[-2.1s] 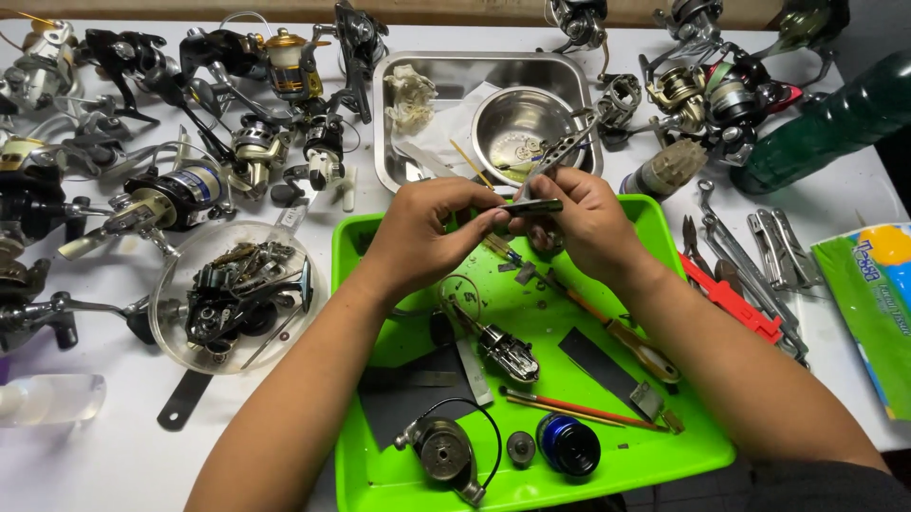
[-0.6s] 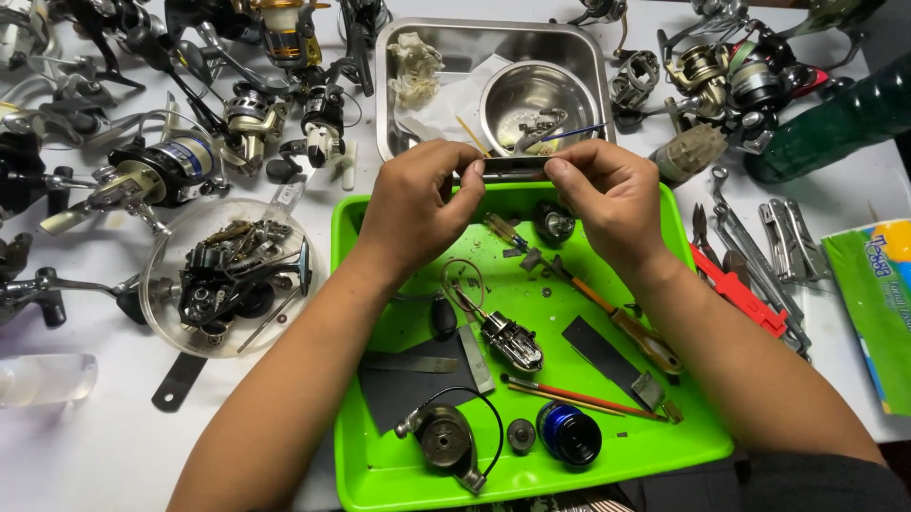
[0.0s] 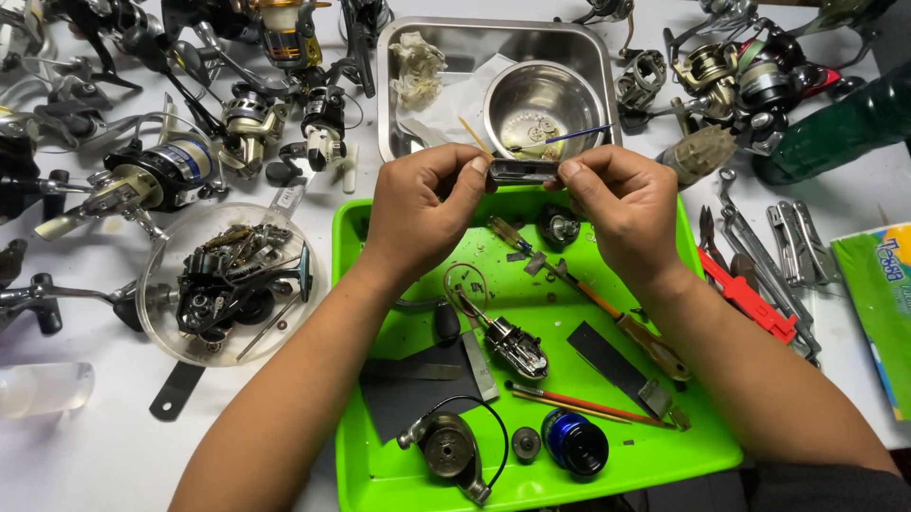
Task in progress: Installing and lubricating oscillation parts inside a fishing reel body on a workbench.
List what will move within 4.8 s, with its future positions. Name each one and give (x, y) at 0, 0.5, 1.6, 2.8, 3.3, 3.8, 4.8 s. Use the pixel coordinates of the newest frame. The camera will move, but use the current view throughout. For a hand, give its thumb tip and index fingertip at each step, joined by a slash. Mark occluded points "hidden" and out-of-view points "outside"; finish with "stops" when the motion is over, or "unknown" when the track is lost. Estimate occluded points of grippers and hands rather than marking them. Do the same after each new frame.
gray reel body frame with perforated stem: (522, 171) (531, 168) (520, 153) (592, 291) (567, 346) stops
crumpled stained white rag: (417, 70) (417, 70) (417, 70) (417, 70) (417, 70) (413, 72) (391, 137)
left hand: (477, 161)/(495, 172) (497, 172)/(505, 167) (524, 188)/(526, 144) (451, 168)/(463, 94) (384, 81)/(409, 113) (250, 25)/outside (150, 39)/outside
right hand: (566, 161)/(559, 171) (574, 167)/(565, 172) (526, 190)/(525, 194) (605, 328)/(574, 267) (589, 236)/(610, 246) (429, 60)/(443, 46) (393, 143)/(382, 135)

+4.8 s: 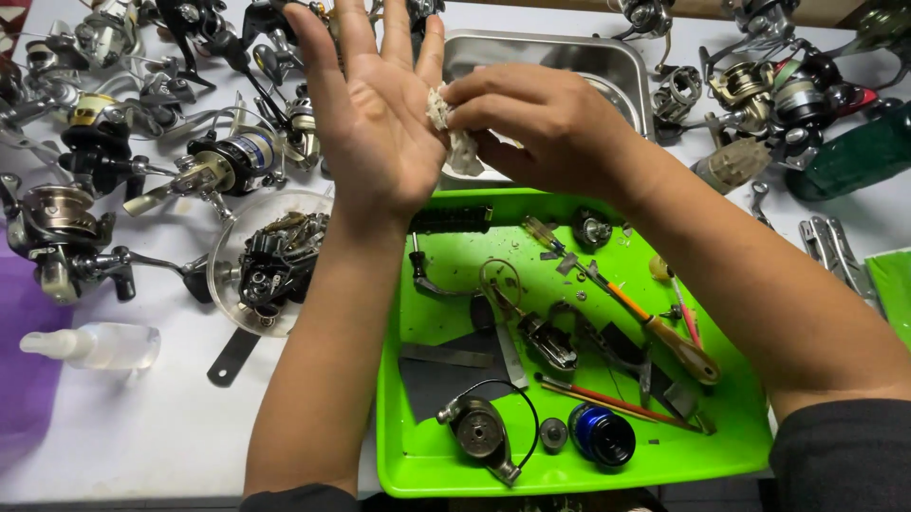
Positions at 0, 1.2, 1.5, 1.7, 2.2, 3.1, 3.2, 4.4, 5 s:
crumpled stained white rag: (454, 131) (440, 95) (462, 59) (444, 92) (472, 53) hidden hidden (465, 75) (465, 75)
dark reel side cover: (591, 229) (591, 229) (591, 229) (591, 229) (591, 229) (591, 229) (591, 229) (549, 230) (534, 248)
silver drive gear with shaft: (594, 230) (594, 230) (594, 230) (594, 230) (594, 230) (594, 230) (594, 230) (564, 231) (553, 253)
left hand: (284, 33)/outside (290, 35)/outside (273, 30)/outside (307, 40)/outside (444, 4)/outside (578, 131)/(585, 82) (575, 133)/(578, 73) (578, 283)/(565, 190) (556, 285)/(550, 219)
right hand: (461, 133)/(452, 125) (447, 111)/(418, 86) (468, 55)/(450, 22) (457, 91)/(434, 62) (495, 63)/(476, 31) (684, 229)/(653, 179) (674, 242)/(642, 191) (583, 233)/(587, 220) (546, 257)/(558, 246)

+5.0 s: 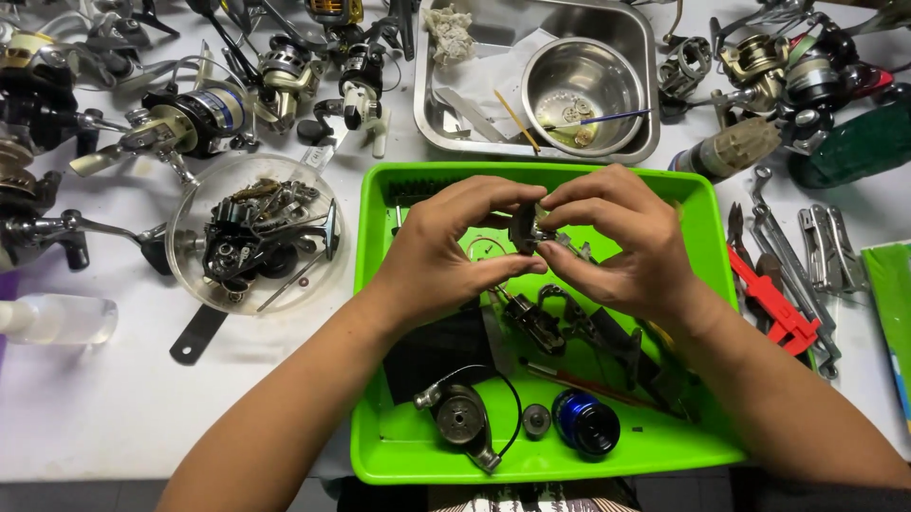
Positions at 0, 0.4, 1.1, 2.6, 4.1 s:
silver drive gear with shaft: (542, 233) (560, 230) (545, 233) (540, 241) (557, 256)
right hand: (534, 238)/(548, 227) (569, 227)/(574, 219) (558, 234)/(569, 225) (546, 243)/(558, 233) (576, 256)/(571, 234)

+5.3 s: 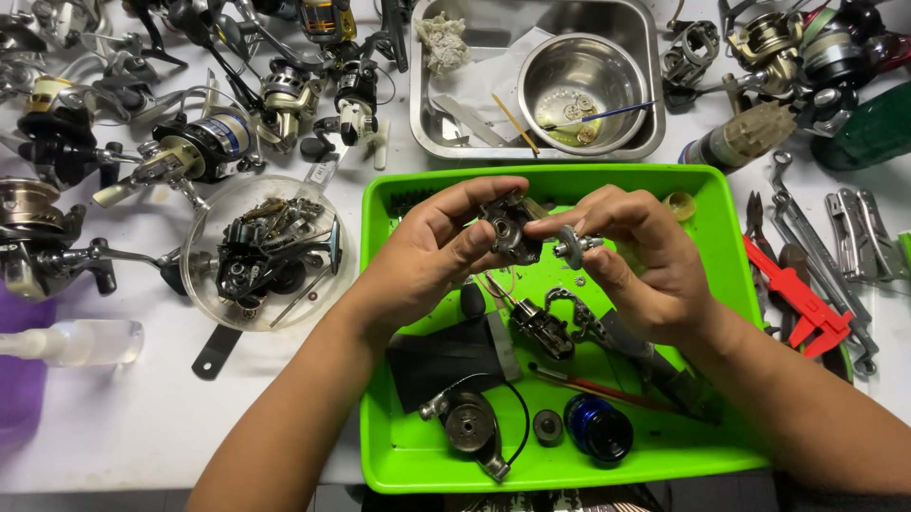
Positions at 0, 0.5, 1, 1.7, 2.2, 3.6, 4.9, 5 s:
dark reel side cover: (511, 229) (490, 230) (510, 242) (513, 251) (525, 270) (463, 182) (507, 225) (507, 226)
silver drive gear with shaft: (572, 246) (577, 248) (558, 239) (581, 201) (577, 200) (629, 159) (562, 212) (561, 211)
left hand: (489, 236)/(520, 188) (458, 191)/(523, 189) (486, 218)/(529, 190) (507, 263)/(535, 209) (518, 293)/(553, 233) (487, 217)/(432, 120) (522, 262)/(522, 199) (525, 263)/(525, 200)
right hand: (591, 255)/(586, 235) (587, 260)/(591, 239) (565, 245)/(573, 233) (598, 205)/(594, 191) (591, 203)/(588, 191) (653, 161)/(638, 147) (572, 218)/(577, 202) (577, 217)/(577, 202)

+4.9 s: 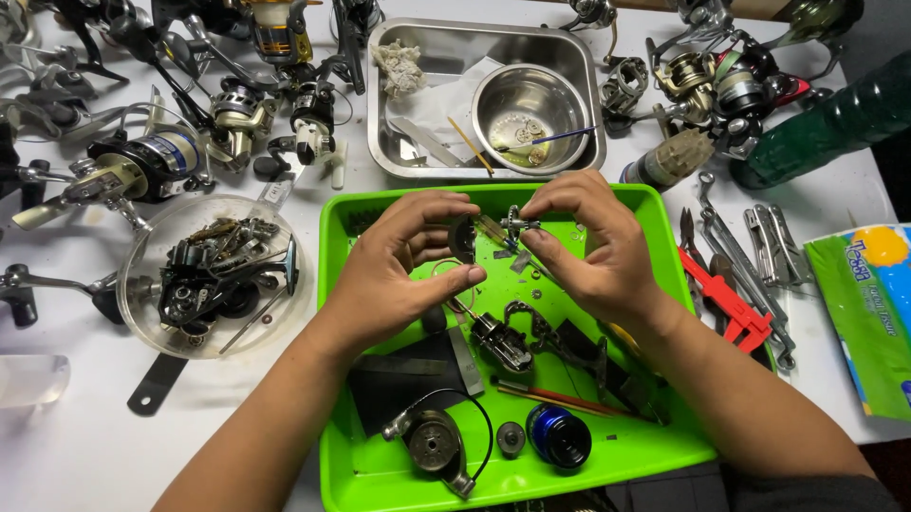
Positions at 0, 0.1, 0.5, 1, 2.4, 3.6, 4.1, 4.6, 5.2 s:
dark reel side cover: (464, 239) (463, 240) (463, 239) (462, 238) (470, 253) (474, 261) stops
silver drive gear with shaft: (515, 226) (515, 225) (521, 220) (518, 221) (491, 253) stops
left hand: (479, 274)/(478, 214) (482, 275)/(480, 215) (484, 276)/(480, 214) (484, 273)/(476, 205) (490, 289)/(484, 229) (491, 288)/(487, 234) (491, 290)/(486, 237) (488, 286)/(484, 239) (487, 283)/(485, 238)
right hand: (524, 231)/(529, 216) (529, 231)/(528, 217) (539, 226)/(526, 206) (537, 225)/(524, 205) (491, 260)/(494, 245) (497, 262)/(505, 235) (510, 249)/(507, 247) (518, 247)/(501, 245) (489, 268)/(497, 245)

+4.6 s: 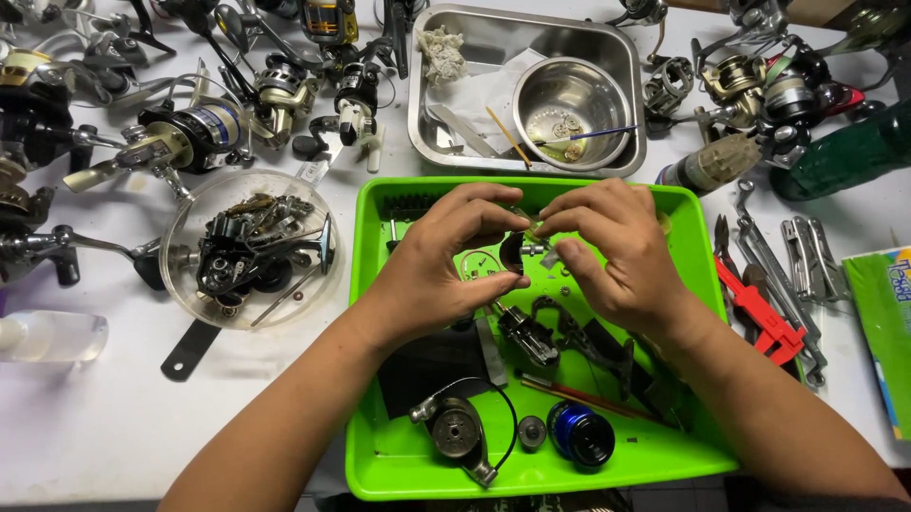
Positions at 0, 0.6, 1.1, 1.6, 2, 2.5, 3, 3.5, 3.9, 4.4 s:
right hand: (561, 241)/(539, 239) (527, 261)/(537, 239) (579, 240)/(544, 245) (566, 242)/(549, 259) (528, 257)/(537, 240) (531, 253)/(541, 233) (564, 255)/(539, 244) (532, 253)/(539, 242) stops

